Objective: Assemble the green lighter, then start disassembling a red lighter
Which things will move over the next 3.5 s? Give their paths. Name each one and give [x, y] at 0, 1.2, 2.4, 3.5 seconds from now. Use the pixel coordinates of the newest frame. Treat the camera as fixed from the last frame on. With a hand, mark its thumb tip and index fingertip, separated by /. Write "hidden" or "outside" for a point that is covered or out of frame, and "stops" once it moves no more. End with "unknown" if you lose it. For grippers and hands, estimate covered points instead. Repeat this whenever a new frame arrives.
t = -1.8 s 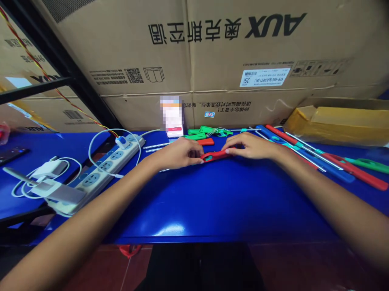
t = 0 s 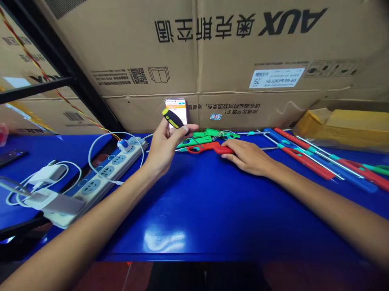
red utility lighter: [224, 150] [228, 145] [231, 141] [229, 139]
black and yellow screwdriver: [174, 120] [180, 129] [193, 149] [202, 155]
left hand: [190, 126]/[185, 124] [196, 134]/[189, 132] [201, 154]/[199, 156] [208, 157]/[210, 164]
right hand: [221, 156]/[222, 152] [225, 150]/[225, 146] [227, 146]/[227, 143] [228, 142]/[226, 143]

